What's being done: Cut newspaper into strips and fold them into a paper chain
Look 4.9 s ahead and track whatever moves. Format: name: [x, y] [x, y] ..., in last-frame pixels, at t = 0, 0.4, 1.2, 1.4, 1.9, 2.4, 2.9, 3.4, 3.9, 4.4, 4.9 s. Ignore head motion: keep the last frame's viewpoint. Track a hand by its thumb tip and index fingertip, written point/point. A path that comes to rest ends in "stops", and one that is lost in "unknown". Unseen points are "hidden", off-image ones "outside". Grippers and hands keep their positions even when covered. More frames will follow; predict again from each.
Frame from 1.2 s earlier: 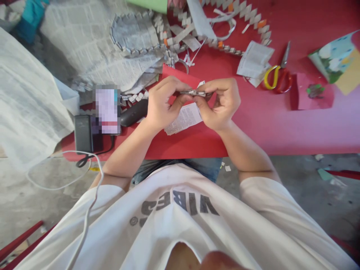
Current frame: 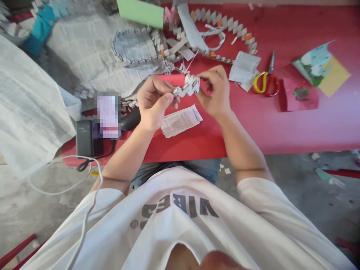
short paper chain with red end: [190, 83] [198, 90] [233, 66] [211, 78] [216, 76] [220, 77] [220, 67] stops
long newspaper chain: [130, 103] [130, 103] [130, 103] [130, 103] [130, 103] [129, 101] [119, 98] [103, 61] [114, 64] [129, 66] [129, 66]
black smartphone with lit screen: [109, 116] [109, 116] [109, 116] [109, 116] [109, 116] [109, 116] [109, 116] [102, 113] [96, 110] [99, 102] [128, 113]
left hand: [172, 93]/[168, 95] [190, 124]/[181, 119] [185, 90]/[178, 96] [179, 89]/[175, 84] [175, 93]/[175, 88] [166, 93]/[167, 83] [153, 94]/[158, 86] [127, 99]/[100, 75] [114, 106]/[68, 81] [119, 109]/[78, 81] [139, 126]/[116, 95]
right hand: [193, 90]/[196, 75] [185, 102]/[185, 81] [249, 65]/[252, 49] [212, 79]/[215, 76] [185, 86]/[188, 74] [193, 83]/[195, 83] [179, 92]/[177, 71] [127, 49]/[133, 49] [147, 52]/[154, 50] [131, 89]/[126, 93] [140, 99]/[130, 104]

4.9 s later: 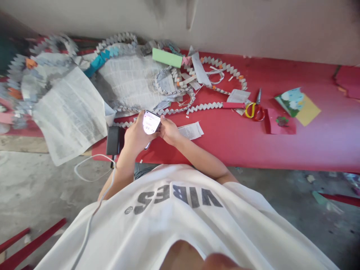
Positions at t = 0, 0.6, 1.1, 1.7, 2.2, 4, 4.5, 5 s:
black smartphone with lit screen: [151, 124] [147, 129] [151, 131] [179, 107] [168, 150] [163, 158] [154, 158] [135, 146]
black charging cable: hidden [132, 159] [135, 157] [130, 144] [128, 144] [128, 144] [128, 144] hidden
left hand: [157, 133]/[145, 110] [132, 125]/[149, 130] [134, 128]/[151, 138] [133, 140]/[135, 139] [158, 142]/[169, 146] unknown
right hand: [161, 115]/[154, 118] [160, 111]/[155, 116] [167, 107]/[150, 109] [205, 96]/[183, 94] [181, 128]/[175, 142] [169, 137]/[171, 150] unknown

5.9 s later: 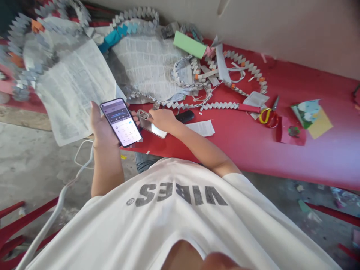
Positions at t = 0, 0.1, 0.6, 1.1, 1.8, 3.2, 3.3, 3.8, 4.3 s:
black smartphone with lit screen: [121, 122] [122, 120] [122, 123] [120, 122] [123, 116] [135, 112] [135, 112] [138, 113] [144, 119]
silver-white phone: [152, 124] [152, 124] [152, 131] [156, 119] [162, 123] stops
black charging cable: hidden hidden hidden hidden [145, 136] [140, 146] stops
left hand: [87, 100]/[129, 104] [87, 98]/[130, 103] [91, 103]/[128, 107] [90, 103]/[126, 107] [112, 106]/[126, 99] [123, 107]/[133, 98] [118, 103]/[135, 97] [119, 106]/[145, 105] [136, 108]/[144, 110]
right hand: [148, 117]/[152, 116] [146, 117]/[150, 115] [155, 119]/[150, 114] [143, 128]/[142, 126] [148, 139]/[146, 136] [144, 137]/[148, 145] [144, 136]/[149, 145] [144, 138]/[148, 145] [168, 136]/[166, 132]

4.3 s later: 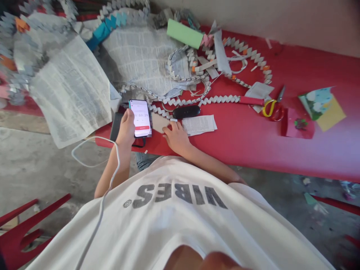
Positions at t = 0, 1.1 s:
left hand: [130, 107]/[140, 109] [150, 131]/[132, 113]
right hand: [166, 134]/[163, 130] [161, 120]/[160, 114]

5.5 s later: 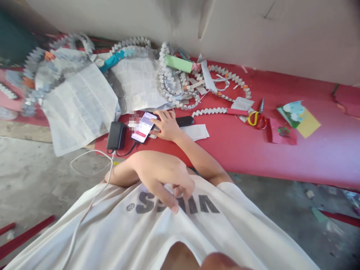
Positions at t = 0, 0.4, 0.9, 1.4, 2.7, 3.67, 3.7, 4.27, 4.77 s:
black oval case: [184, 121] [184, 121] [188, 119] [126, 86] [126, 111] stops
left hand: [174, 204]/[184, 202] [190, 116]/[191, 116] [186, 124]/[191, 116] [133, 95]/[123, 82] [200, 115]/[200, 114] stops
right hand: [151, 130]/[151, 120] [194, 126]/[196, 121] [191, 138]/[194, 126] [192, 137]/[194, 126] [154, 140]/[152, 127] [147, 141]/[143, 132] [147, 142]/[142, 133] [155, 131]/[155, 115] [158, 122]/[158, 123]

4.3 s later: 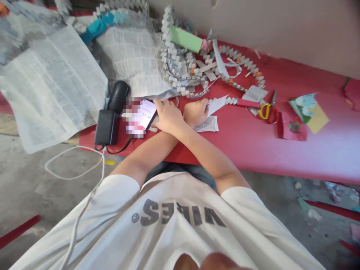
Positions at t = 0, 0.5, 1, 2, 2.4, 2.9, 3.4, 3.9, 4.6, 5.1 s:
newspaper strip: [217, 104] [215, 102] [213, 100] [208, 96] [213, 102] [209, 109] [209, 103] [210, 108] [207, 107] [204, 106]
right hand: [154, 123]/[154, 103] [158, 112]/[157, 114] unknown

